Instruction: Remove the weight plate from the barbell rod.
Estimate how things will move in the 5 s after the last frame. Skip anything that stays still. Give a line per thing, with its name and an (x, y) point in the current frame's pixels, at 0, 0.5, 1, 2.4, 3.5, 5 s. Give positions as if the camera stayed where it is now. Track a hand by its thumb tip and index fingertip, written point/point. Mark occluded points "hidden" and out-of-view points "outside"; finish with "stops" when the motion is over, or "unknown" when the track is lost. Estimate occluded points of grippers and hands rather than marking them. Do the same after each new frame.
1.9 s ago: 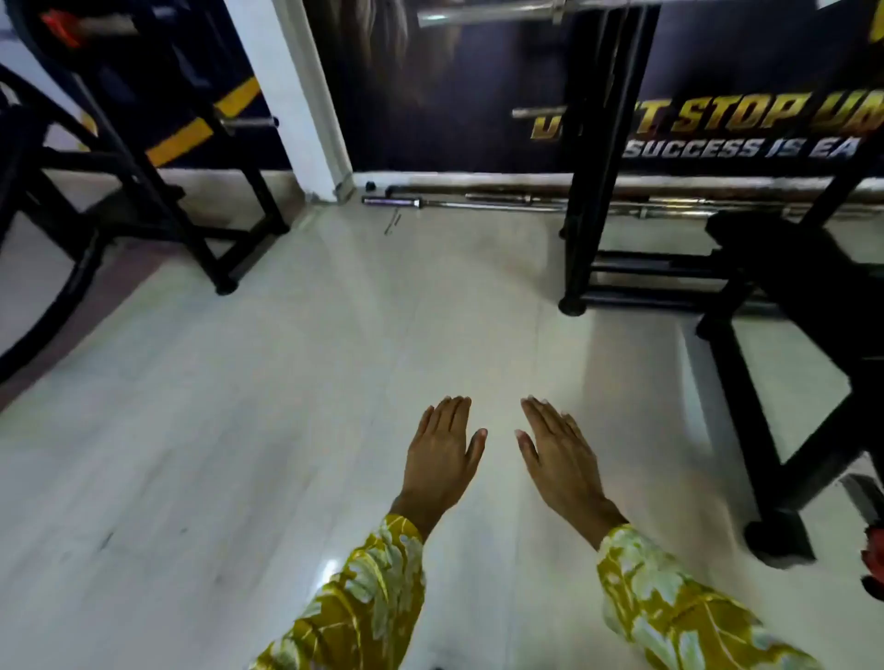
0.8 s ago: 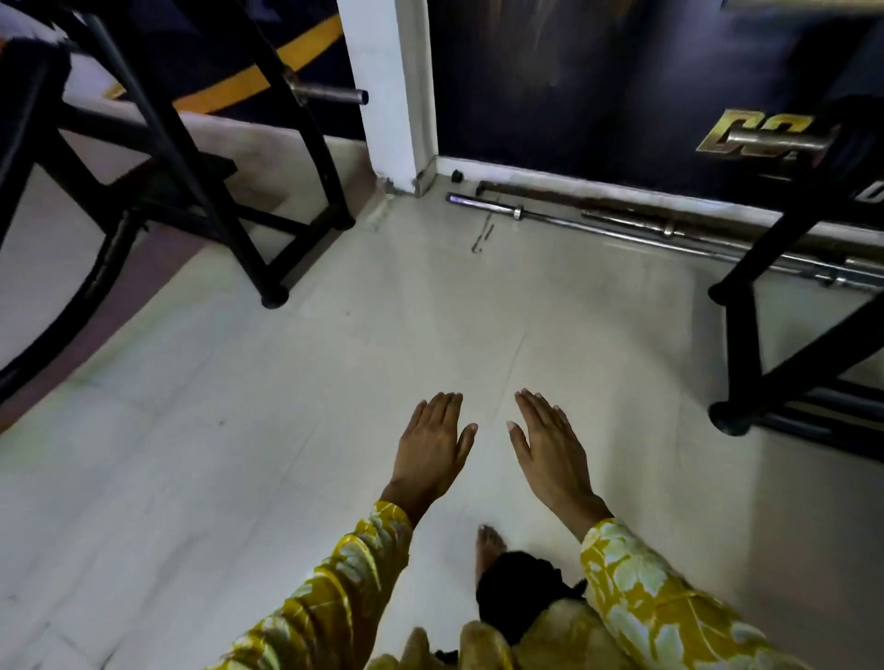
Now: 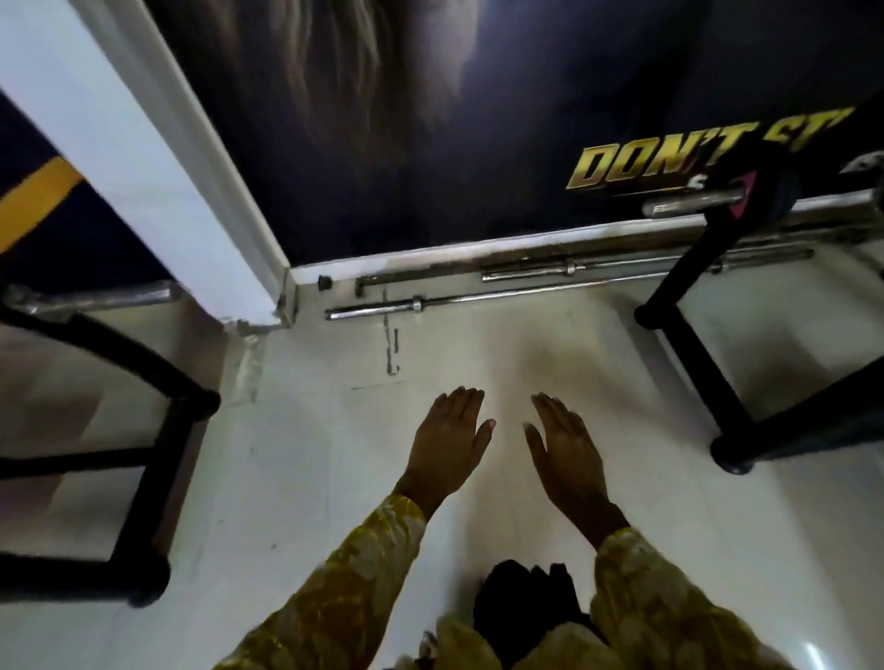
black weight plate with pink triangle: (754, 196) (754, 196) (754, 196) (736, 185) (631, 200) outside
left hand: (487, 433)/(476, 400) (542, 243)/(540, 227) (640, 155)/(646, 148) (711, 183)/(720, 167) (608, 194)/(615, 189) (831, 123)/outside
right hand: (529, 421)/(537, 390) (573, 250)/(591, 238) (660, 168)/(682, 166) (749, 171)/(778, 182) (646, 200)/(669, 195) outside

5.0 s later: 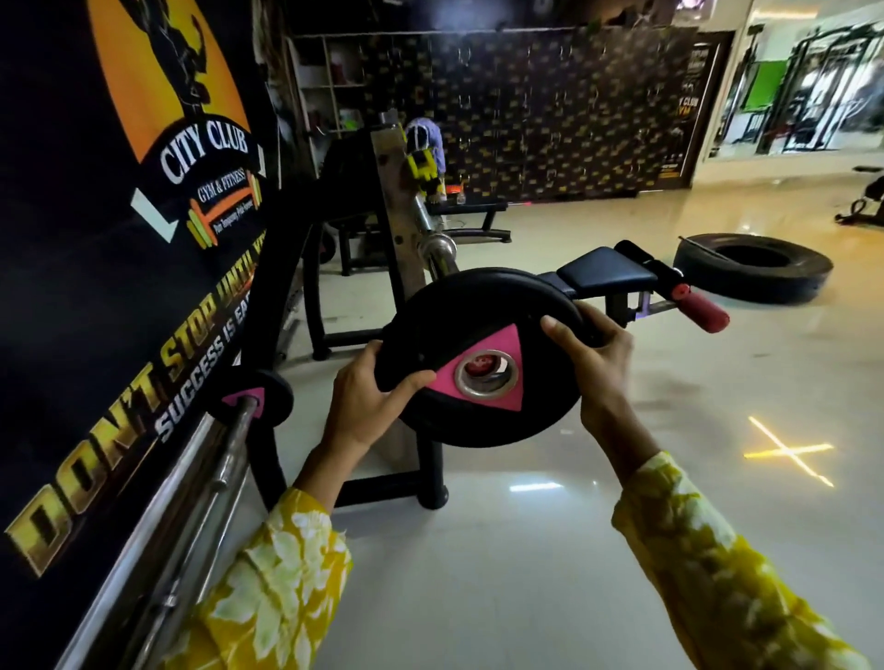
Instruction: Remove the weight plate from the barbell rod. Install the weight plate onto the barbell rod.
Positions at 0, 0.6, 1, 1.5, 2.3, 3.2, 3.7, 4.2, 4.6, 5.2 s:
black weight plate with pink triangle: (485, 362) (468, 335) (469, 328) (450, 281) (442, 256) stops
left hand: (430, 369)/(404, 338) (429, 335)/(389, 306) (451, 314)/(435, 275) (429, 269)/(411, 235) (422, 241)/(410, 213) (447, 303)/(426, 275) (407, 418)/(377, 373) (196, 456)/(180, 428) (172, 420)/(165, 405) (231, 419)/(210, 413)
right hand: (541, 318)/(549, 304) (520, 294)/(535, 274) (504, 307)/(526, 268) (475, 259)/(484, 226) (460, 233)/(473, 208) (488, 303)/(493, 271) (446, 432)/(452, 378) (228, 456)/(235, 417) (200, 411)/(207, 384) (260, 386)/(282, 370)

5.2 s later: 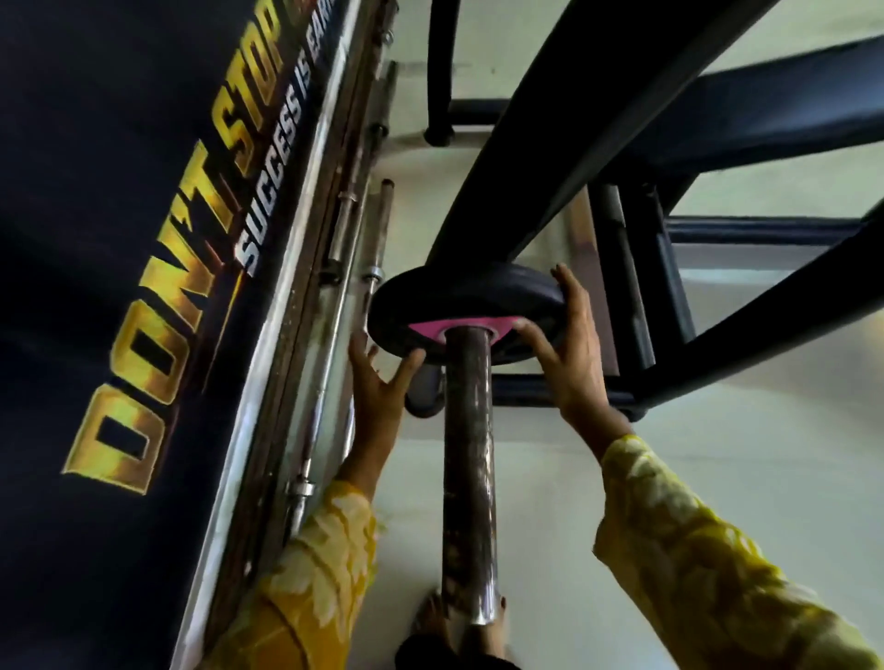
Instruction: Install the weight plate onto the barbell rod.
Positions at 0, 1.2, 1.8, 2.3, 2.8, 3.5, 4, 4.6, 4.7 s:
black weight plate with pink triangle: (468, 316) outside hidden hidden hidden hidden hidden hidden hidden
left hand: (419, 357)/(366, 327) outside/(378, 644) unknown
right hand: (513, 317)/(557, 267) outside/(581, 612) unknown

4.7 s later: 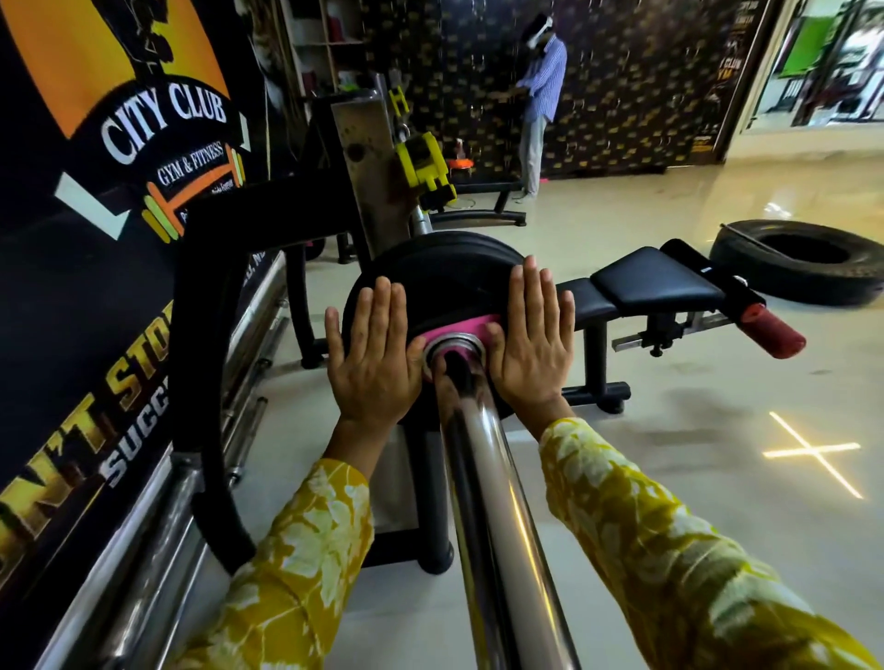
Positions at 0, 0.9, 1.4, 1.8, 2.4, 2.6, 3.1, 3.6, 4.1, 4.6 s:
black weight plate with pink triangle: (453, 338) (464, 393) (464, 393) (464, 393) hidden hidden hidden hidden hidden hidden
left hand: (420, 333)/(394, 286) (467, 631)/(399, 521) unknown
right hand: (498, 309)/(524, 260) (602, 624)/(632, 508) unknown

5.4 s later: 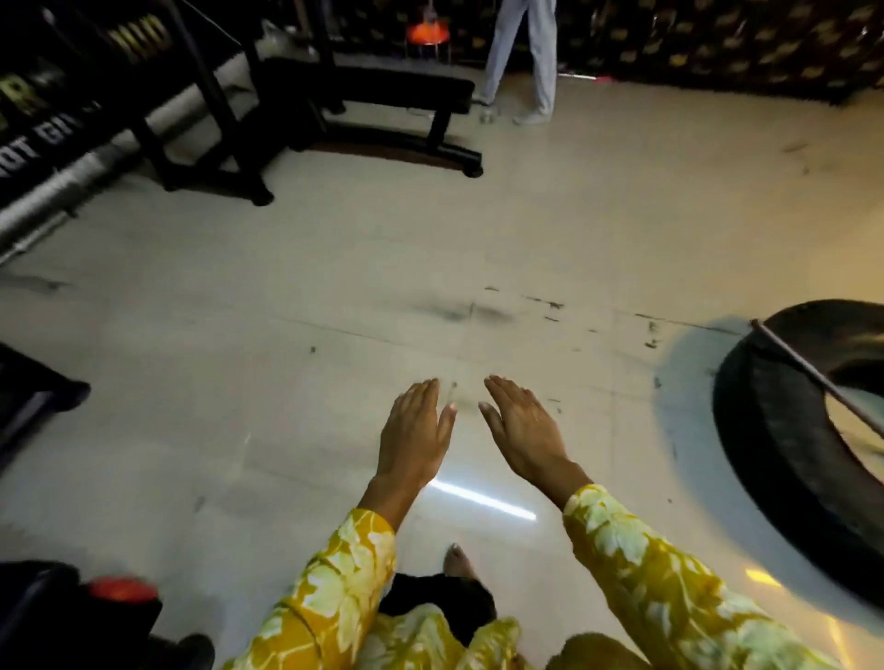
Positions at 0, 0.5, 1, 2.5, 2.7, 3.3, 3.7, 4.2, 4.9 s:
left hand: (451, 403)/(434, 377) (314, 205)/(297, 198) (209, 125)/(193, 127) outside outside outside outside outside outside
right hand: (483, 400)/(487, 371) (333, 199)/(331, 188) (221, 111)/(216, 106) outside outside outside outside outside outside

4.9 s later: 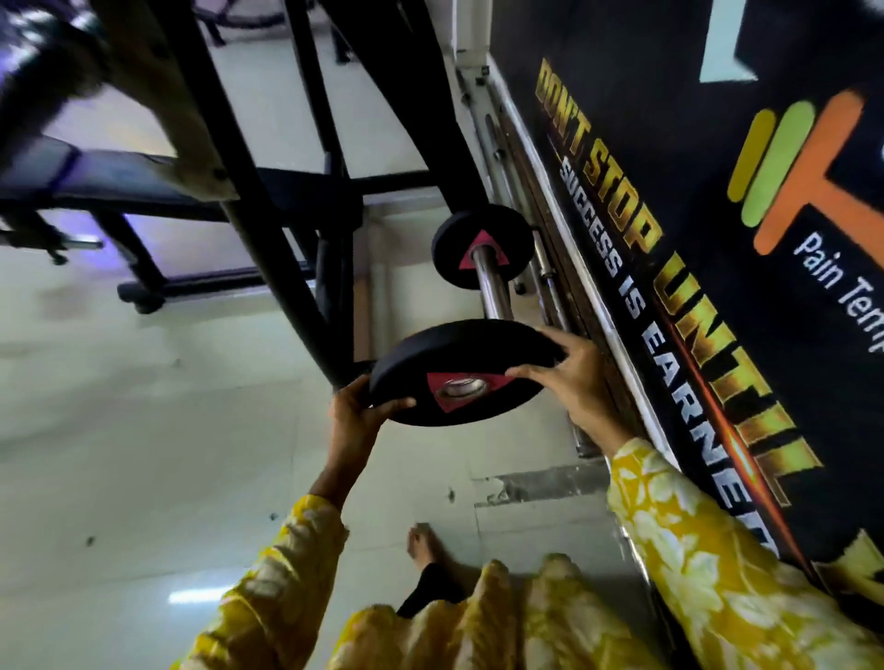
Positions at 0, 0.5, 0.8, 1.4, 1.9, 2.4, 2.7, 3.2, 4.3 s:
black weight plate with reddish-pink triangle: (464, 376) (32, 413) outside outside outside outside outside outside outside
left hand: (413, 404)/(400, 380) (1, 479)/outside outside outside outside outside outside outside outside
right hand: (504, 369)/(527, 329) (96, 373)/(113, 283) outside outside outside (6, 59)/outside (50, 30)/outside (46, 34)/outside (10, 460)/(37, 383)

